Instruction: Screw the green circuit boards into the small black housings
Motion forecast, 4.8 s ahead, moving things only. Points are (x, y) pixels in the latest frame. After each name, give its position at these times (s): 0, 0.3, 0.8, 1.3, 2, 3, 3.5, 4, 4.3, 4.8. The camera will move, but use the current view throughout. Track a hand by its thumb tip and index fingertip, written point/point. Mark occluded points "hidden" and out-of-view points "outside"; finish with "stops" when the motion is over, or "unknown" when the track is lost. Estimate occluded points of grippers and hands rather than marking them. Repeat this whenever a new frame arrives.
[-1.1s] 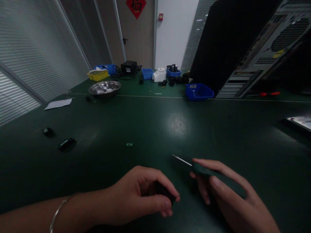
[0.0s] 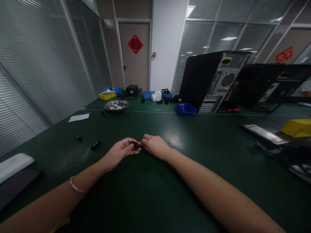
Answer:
green-handled screwdriver: (163, 146) (148, 143) (147, 147) (146, 147) (145, 147) (145, 150) (144, 151) (144, 151) hidden hidden
small black housing: (135, 145) (136, 147) (135, 148) (134, 148) (135, 145) (134, 150) (134, 149) (134, 150) (112, 140) (80, 124)
left hand: (136, 144)/(139, 143) (137, 146)/(138, 144) (136, 146)/(138, 143) (134, 144)/(138, 140) (135, 145)/(137, 139) (135, 145)/(136, 142) (135, 144)/(135, 143) (136, 145)/(137, 142) (137, 147)/(139, 140) (82, 116)/(83, 114)
right hand: (141, 146)/(139, 140) (139, 145)/(137, 139) (136, 149)/(133, 144) (136, 153)/(132, 148) (137, 149)/(134, 142) (137, 153)/(133, 146) (137, 153)/(133, 146) (136, 153)/(133, 146) (136, 152)/(132, 146) (138, 155)/(134, 148)

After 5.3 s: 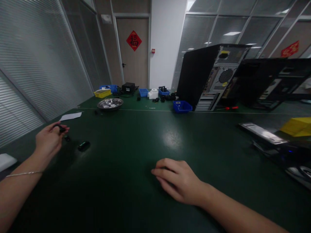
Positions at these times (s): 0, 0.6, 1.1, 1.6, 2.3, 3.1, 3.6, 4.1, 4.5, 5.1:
green-handled screwdriver: hidden (182, 155) (174, 143) (166, 154) (169, 152) (166, 154) (166, 154) (166, 153) (167, 154) (166, 156)
small black housing: (96, 130) (136, 138) (147, 147) (147, 154) (146, 150) (145, 150) (145, 152) (146, 150) stops
small green circuit board: hidden (137, 137) (146, 147) (146, 154) (146, 150) (145, 150) (145, 152) (145, 149) stops
right hand: (161, 182)/(151, 177) (173, 154)/(168, 146) (177, 137)/(174, 141) (167, 148)/(164, 155) (167, 150)/(165, 151) (163, 159)/(158, 152) (163, 157)/(159, 150) (162, 157)/(159, 149) (163, 157)/(159, 149) (164, 160)/(159, 151)

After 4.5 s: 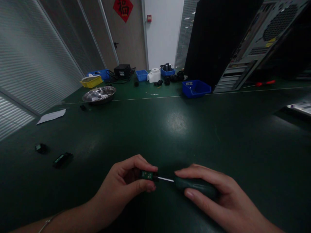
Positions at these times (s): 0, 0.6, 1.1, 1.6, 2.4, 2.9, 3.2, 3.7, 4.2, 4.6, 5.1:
small black housing: (149, 175) (149, 178) (149, 172) (154, 168) (151, 172) (154, 169) (154, 169) (153, 175) (153, 174) (153, 174) (155, 177)
small green circuit board: (147, 175) (148, 178) (151, 171) (154, 164) (148, 170) (152, 170) (152, 171) (151, 174) (150, 171) (151, 173) (141, 154)
left hand: (155, 187)/(156, 173) (157, 189)/(157, 175) (152, 174)/(158, 163) (149, 173)/(159, 157) (153, 179)/(157, 168) (151, 171)/(158, 163) (151, 170)/(158, 162) (154, 176)/(159, 170) (152, 172)/(158, 167) (155, 178)/(160, 170) (157, 177)/(162, 171)
right hand: (183, 188)/(175, 174) (185, 193)/(175, 178) (187, 192)/(177, 178) (185, 184)/(175, 171) (189, 185)/(180, 174) (186, 182)/(176, 172) (186, 183)/(177, 172) (186, 185)/(177, 174) (189, 192)/(176, 177) (186, 185)/(177, 176) (187, 192)/(177, 177)

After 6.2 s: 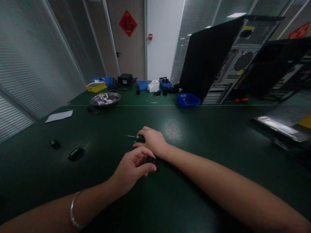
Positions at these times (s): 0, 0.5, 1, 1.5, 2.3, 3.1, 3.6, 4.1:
green-handled screwdriver: (140, 138) (173, 157) (186, 192) (186, 197) (185, 189) (205, 184) (199, 170) (189, 168)
small black housing: (152, 162) (154, 166) (160, 181) (160, 182) (148, 162) (157, 166) (161, 168) (151, 163)
small green circuit board: (153, 150) (159, 154) (167, 187) (165, 188) hidden hidden (161, 169) (150, 162)
left hand: (158, 167)/(154, 160) (157, 164)/(158, 159) (166, 183)/(168, 167) (168, 188)/(168, 164) (149, 162)/(151, 146) unknown
right hand: (137, 140)/(136, 135) (159, 159)/(158, 152) (169, 192)/(165, 183) (172, 195)/(164, 188) (175, 188)/(166, 171) (192, 182)/(186, 179) (192, 171)/(184, 160) (186, 173)/(183, 164)

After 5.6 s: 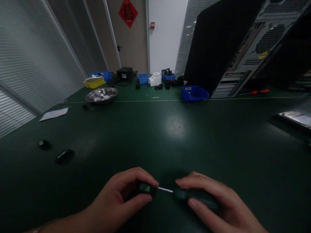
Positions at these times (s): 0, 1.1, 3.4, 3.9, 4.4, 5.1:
green-handled screwdriver: (190, 197) (191, 201) hidden hidden (195, 209) (194, 207)
small black housing: (147, 189) (146, 195) (150, 203) (150, 202) (149, 192) (150, 198)
small green circuit board: (145, 188) (146, 195) (149, 202) stops
left hand: (151, 197)/(158, 189) (152, 207)/(157, 196) (159, 219)/(164, 203) (159, 219)/(164, 201) (156, 203)/(168, 191) (156, 217)/(156, 197)
right hand: (191, 203)/(181, 185) (190, 207)/(178, 195) unknown

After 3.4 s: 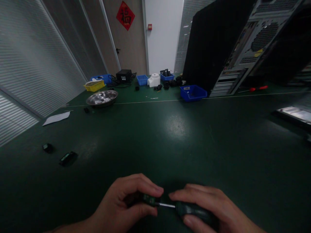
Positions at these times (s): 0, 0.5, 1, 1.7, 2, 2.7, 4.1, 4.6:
green-handled screwdriver: hidden hidden (192, 203) (192, 202) (192, 202) (192, 201) (188, 200) (189, 217)
small black housing: (150, 199) (150, 199) (149, 189) (150, 195) (148, 188) (149, 181) (143, 197) (147, 191)
small green circuit board: (149, 199) (149, 198) (149, 198) (149, 197) (149, 193) (150, 187) (146, 199) (148, 192)
left hand: (159, 214)/(163, 199) (159, 215)/(163, 197) (155, 199)/(166, 188) (156, 212)/(156, 194) (155, 204)/(152, 179) (147, 189)/(153, 176) (146, 204)/(152, 200) (146, 193)/(155, 183)

